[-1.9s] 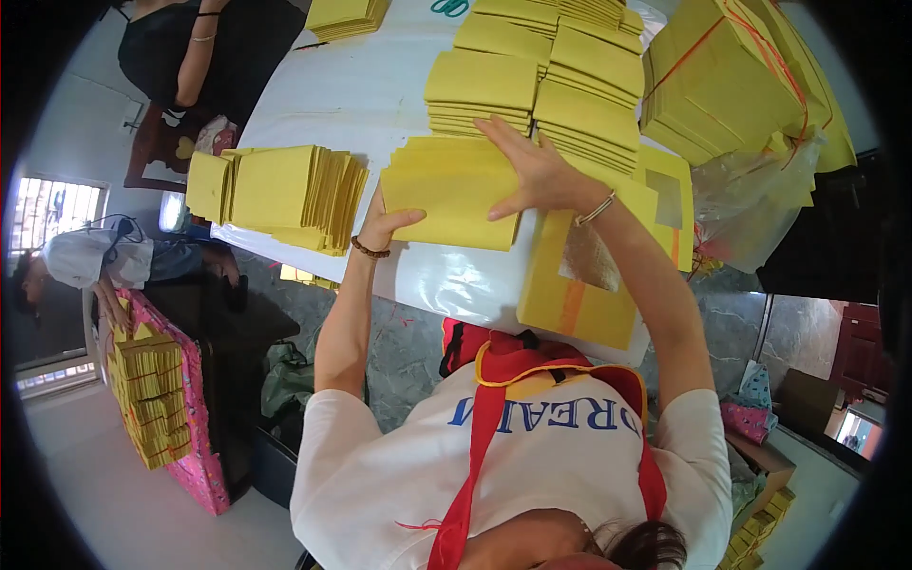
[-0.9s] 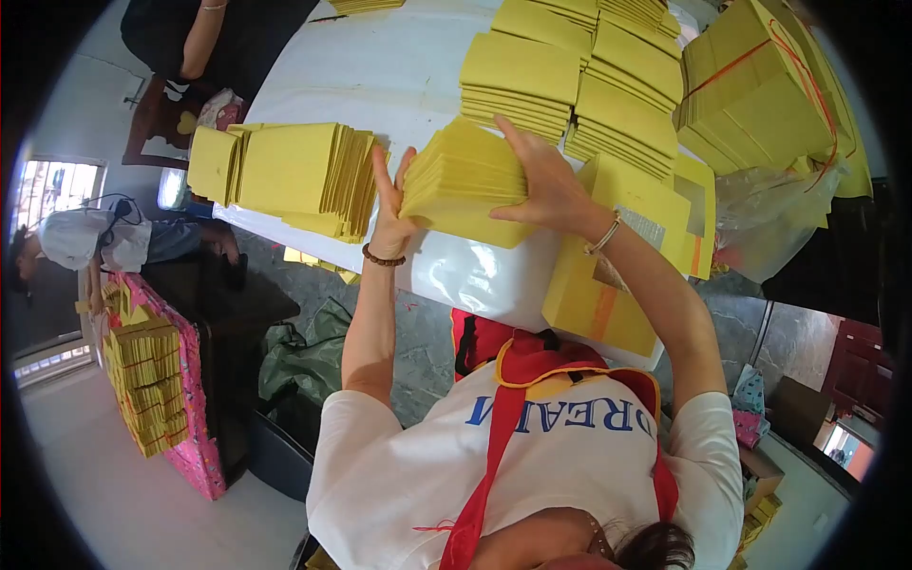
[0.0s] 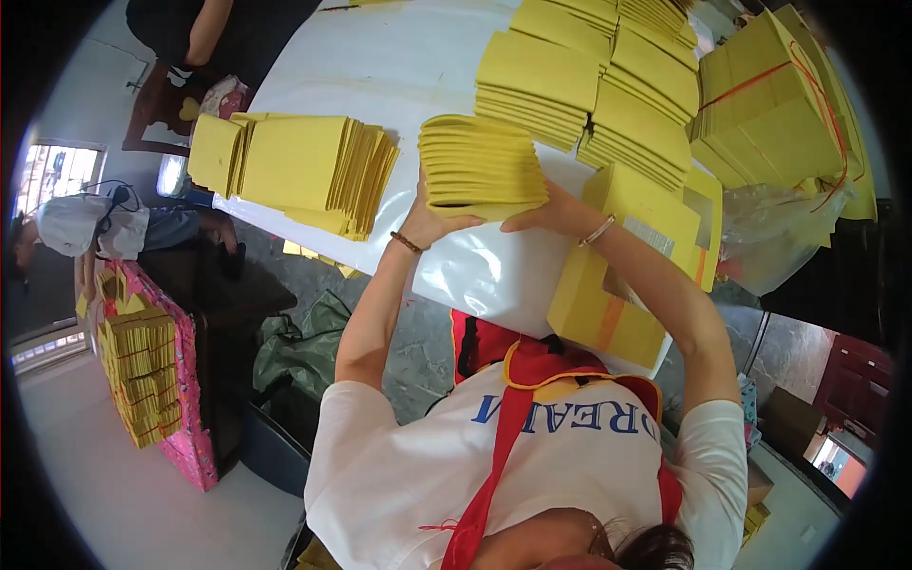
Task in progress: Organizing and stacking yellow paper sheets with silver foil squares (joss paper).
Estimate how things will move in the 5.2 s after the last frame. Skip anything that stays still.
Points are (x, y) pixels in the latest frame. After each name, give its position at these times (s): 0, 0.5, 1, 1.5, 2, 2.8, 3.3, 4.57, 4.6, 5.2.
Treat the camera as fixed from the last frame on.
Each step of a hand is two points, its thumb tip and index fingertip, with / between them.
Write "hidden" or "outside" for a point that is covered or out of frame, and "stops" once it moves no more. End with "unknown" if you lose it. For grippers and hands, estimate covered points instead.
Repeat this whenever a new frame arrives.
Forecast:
stack of folded yellow joss paper: (482, 168) (496, 171) (652, 225) (691, 295) (668, 275) (640, 237) (624, 176) outside stops
left hand: (479, 224)/(451, 162) (490, 227)/(467, 178) (620, 307)/(579, 167) (658, 313)/(665, 260) (643, 279)/(635, 241) (622, 253)/(593, 186) (588, 197)/(566, 126) outside outside outside
right hand: (504, 232)/(506, 145) (525, 220)/(532, 138) (672, 232)/(626, 185) (710, 279)/(666, 236) (694, 264)/(645, 218) (677, 247)/(632, 196) (653, 185)/(629, 164) (673, 259)/(678, 246) (672, 259)/(678, 246) (681, 253)/(683, 239)

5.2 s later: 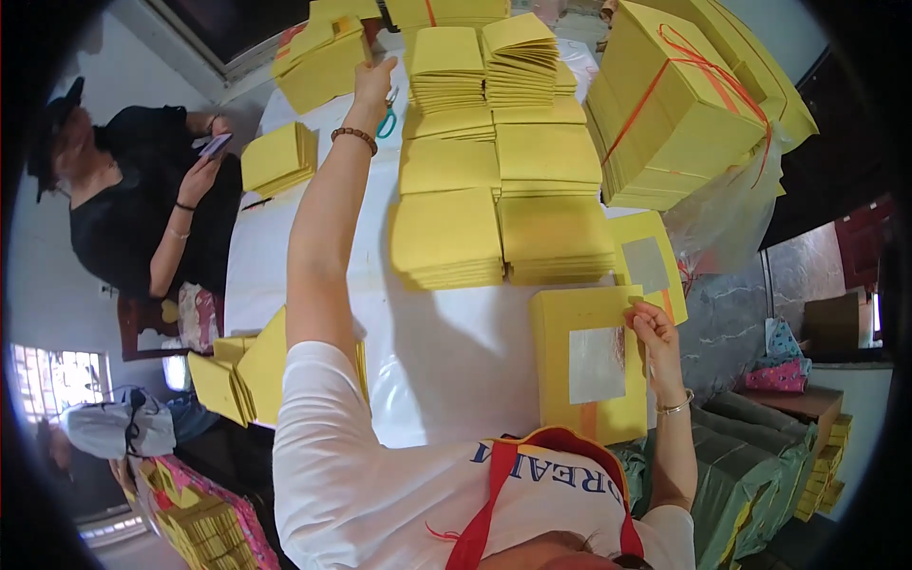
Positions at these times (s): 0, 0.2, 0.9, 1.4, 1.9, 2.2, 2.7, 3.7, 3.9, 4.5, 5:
folded yellow joss paper packet: (265, 363) (265, 363) (265, 363) (267, 378) (295, 407) stops
left hand: (390, 61)/(365, 70) (399, 187)/(392, 171) (371, 368)/(373, 340) (299, 371)/(297, 346) (507, 373)/(506, 348) (525, 368)/(529, 342) (510, 366)/(526, 341) (558, 423)/(554, 417) (556, 421)/(554, 416) (550, 407)/(547, 407) (554, 399)/(550, 399)
right hand: (635, 319)/(633, 302) (637, 318)/(631, 302) (661, 305)/(653, 289) (670, 320)/(663, 304) (645, 346)/(621, 332) (635, 355)/(611, 339) (634, 350)/(609, 336) (640, 369)/(607, 378) (637, 370)/(607, 377) (615, 387)/(608, 370) (611, 386)/(605, 369)

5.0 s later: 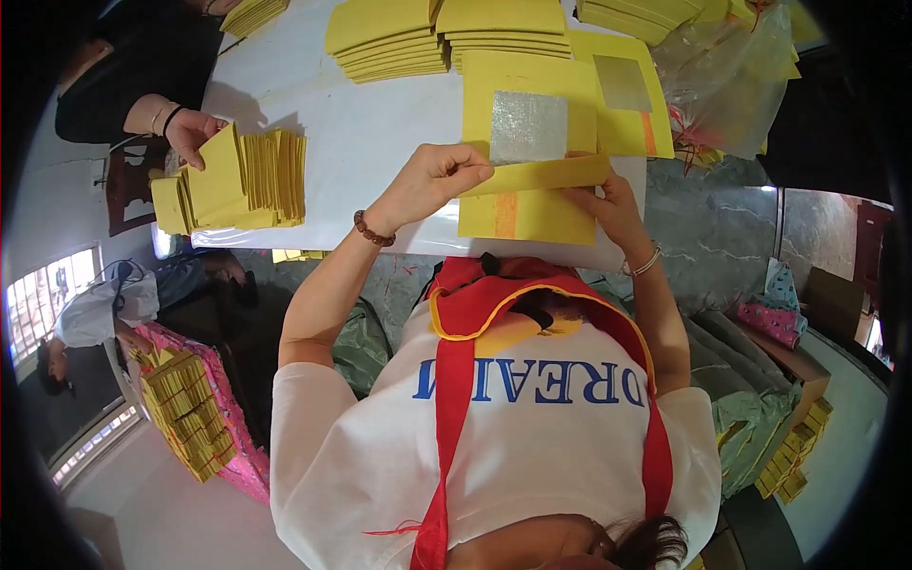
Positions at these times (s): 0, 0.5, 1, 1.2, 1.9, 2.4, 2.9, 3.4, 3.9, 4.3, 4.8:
thin bundle of yellow joss paper: (532, 167) (531, 174) (530, 176) (530, 176) (532, 156) (531, 175) (522, 160) (521, 154) stops
left hand: (484, 174)/(484, 180) (483, 189)/(485, 196) (483, 187)/(485, 196) (480, 190)/(484, 197) (452, 182)/(483, 155) (465, 204)/(490, 176) (474, 192)/(474, 185) (472, 170)/(465, 175) (470, 150)/(453, 126) (545, 200)/(547, 151) (535, 203)/(542, 154)
right hand: (568, 193)/(563, 172) (569, 194)/(562, 173) (567, 197)/(561, 174) (567, 196)/(562, 177) (580, 191)/(570, 173) (584, 217)/(579, 197) (572, 191)/(575, 161) (567, 175)/(572, 147) (566, 174)/(571, 147) (563, 175)/(570, 149) (529, 248)/(547, 189)

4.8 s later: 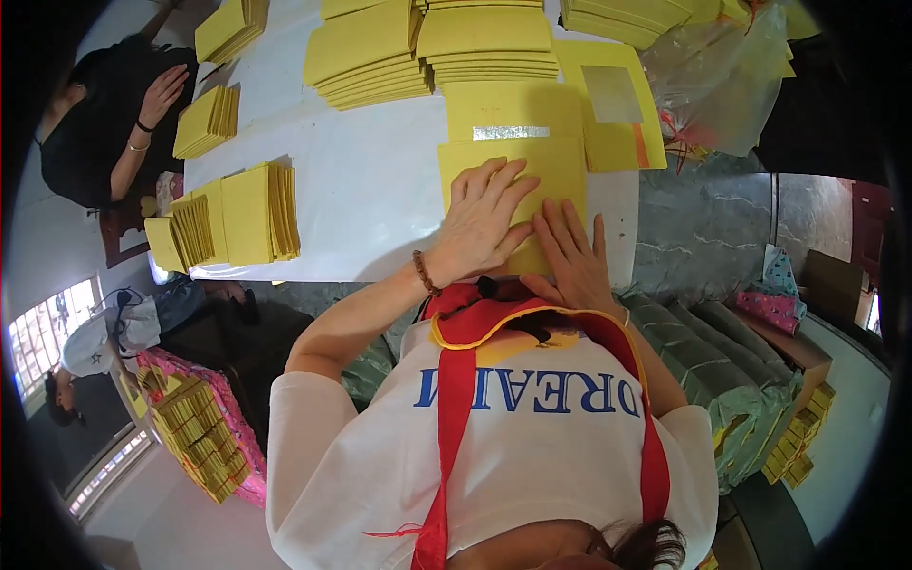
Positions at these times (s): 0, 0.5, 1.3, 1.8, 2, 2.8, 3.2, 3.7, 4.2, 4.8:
thin bundle of yellow joss paper: (513, 185) (508, 195) (381, 164) (383, 166) (378, 185) stops
thin bundle of yellow joss paper: hidden hidden hidden hidden hidden (519, 208) (520, 201) (520, 202) (518, 190) (513, 189)
left hand: (527, 232)/(532, 183) (512, 241)/(531, 199) (386, 193)/(393, 164) (397, 184)/(398, 166) (451, 236)/(457, 216) (479, 243)/(476, 239) (469, 224)/(473, 221) (450, 221)/(477, 204) (458, 220)/(452, 222) (459, 206)/(444, 180)
right hand: (523, 276)/(538, 216) (560, 249)/(560, 204) (579, 218)/(572, 198) (547, 231)/(544, 211) (546, 231)/(543, 212) (593, 194)/(552, 201) (562, 221)/(558, 193) (576, 226)/(577, 206) (564, 222)/(566, 194) (559, 205)/(562, 177)

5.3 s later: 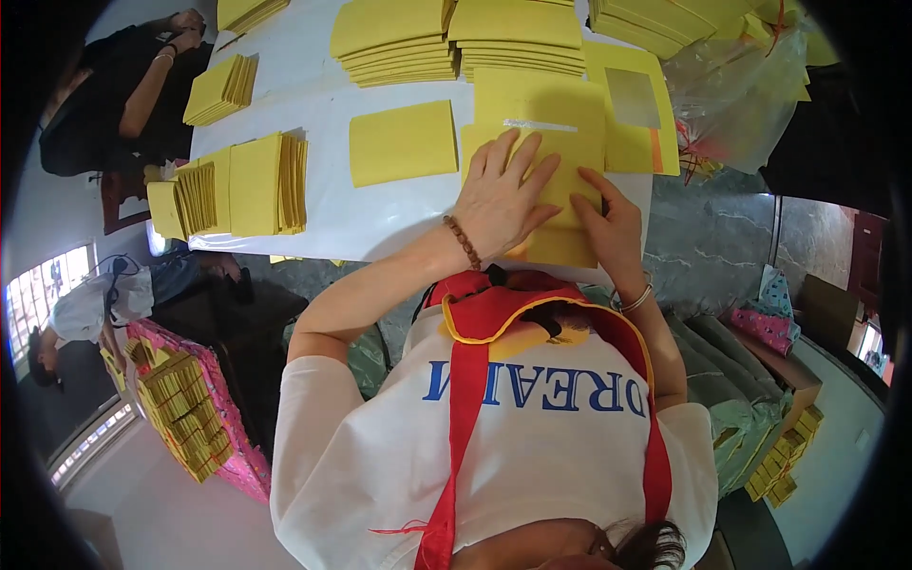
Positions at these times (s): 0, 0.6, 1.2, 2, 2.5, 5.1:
thin bundle of yellow joss paper: (533, 177) (533, 176) (533, 166) (404, 140) stops
left hand: (546, 207)/(553, 159) (538, 222)/(546, 175) (494, 200)/(525, 162) (416, 182)/(408, 144) (418, 158)/(418, 138) (488, 259)/(512, 238)
right hand: (576, 197)/(582, 170) (539, 265)/(554, 216) (627, 224)/(622, 191) (589, 220)/(585, 203) (557, 234)/(555, 210) (587, 246)/(573, 197)

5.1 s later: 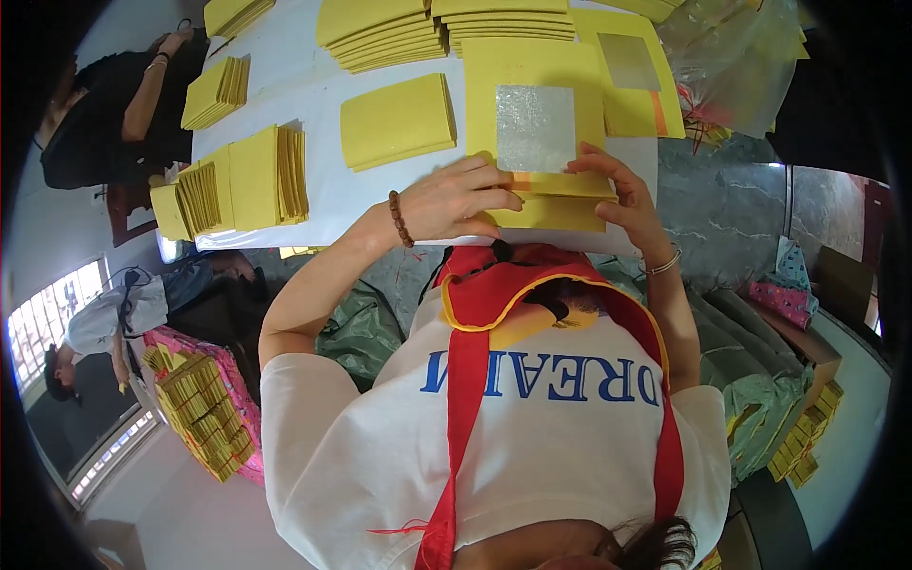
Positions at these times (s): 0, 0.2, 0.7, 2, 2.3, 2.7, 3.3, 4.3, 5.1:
thin bundle of yellow joss paper: (539, 165) (540, 166) (536, 148) (537, 146) (537, 147) (538, 147) (535, 151) (540, 149) (389, 107)
left hand: (492, 230)/(514, 207) (498, 210)/(509, 197) (473, 172)/(497, 140) (481, 157)/(471, 157) (483, 156)/(471, 144) (552, 185)/(565, 148) (549, 188)/(559, 150) (524, 205)/(546, 158) (379, 139)/(390, 104)
right hand: (593, 211)/(576, 162) (600, 213)/(579, 163) (586, 182)/(578, 169) (576, 176)/(584, 145) (576, 175)/(584, 146) (576, 176)/(584, 146) (543, 229)/(552, 176) (536, 246)/(535, 188) (604, 198)/(604, 167)

